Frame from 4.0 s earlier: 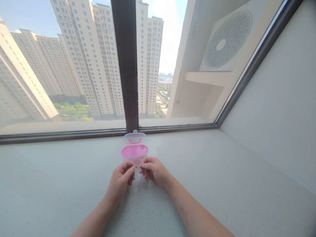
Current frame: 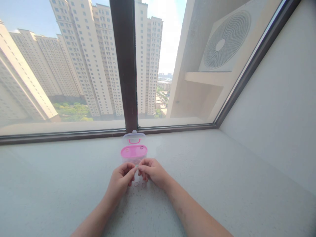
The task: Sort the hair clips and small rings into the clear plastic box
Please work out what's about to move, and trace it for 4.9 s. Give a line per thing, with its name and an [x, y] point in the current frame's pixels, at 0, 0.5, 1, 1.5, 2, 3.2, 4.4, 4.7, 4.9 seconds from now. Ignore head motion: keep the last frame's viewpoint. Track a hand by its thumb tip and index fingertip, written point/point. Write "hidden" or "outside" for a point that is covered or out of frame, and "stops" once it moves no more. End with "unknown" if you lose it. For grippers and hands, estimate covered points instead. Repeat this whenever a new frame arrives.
small pink ring: [137, 167] [137, 168] [137, 166] [136, 164] [137, 161] [126, 148] [127, 146] hidden hidden
left hand: [138, 168]/[136, 173] [139, 169]/[137, 174] [138, 167]/[137, 172] [137, 163]/[135, 169] [138, 162]/[136, 166] [126, 149]/[126, 151] [127, 147]/[125, 150] [129, 163]/[129, 166] [135, 176]/[136, 175]
right hand: [138, 167]/[140, 170] [138, 169]/[139, 171] [139, 167]/[136, 169] [138, 165]/[138, 167] [137, 163]/[137, 164] [140, 163]/[139, 166] [139, 165]/[138, 167] [142, 165]/[140, 165] [143, 174]/[140, 171]

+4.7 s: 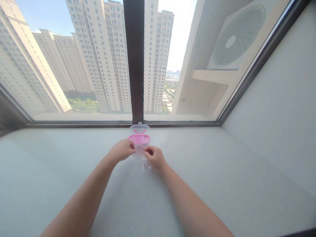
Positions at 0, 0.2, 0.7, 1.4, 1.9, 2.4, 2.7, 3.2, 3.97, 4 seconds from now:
left hand: [135, 151]/[134, 153] [139, 162]/[140, 161] [138, 164]/[138, 164] [138, 161]/[137, 161] [139, 161]/[140, 160] [139, 157]/[137, 160] [138, 158]/[136, 161] [138, 156]/[136, 159] stops
right hand: [145, 153]/[144, 154] [146, 161]/[143, 158] [145, 165]/[144, 165] [140, 161]/[141, 160] [142, 158]/[141, 156] [140, 157]/[142, 157] [139, 157]/[142, 159] [139, 156]/[140, 158] [143, 154]/[143, 156] [143, 154]/[143, 156]

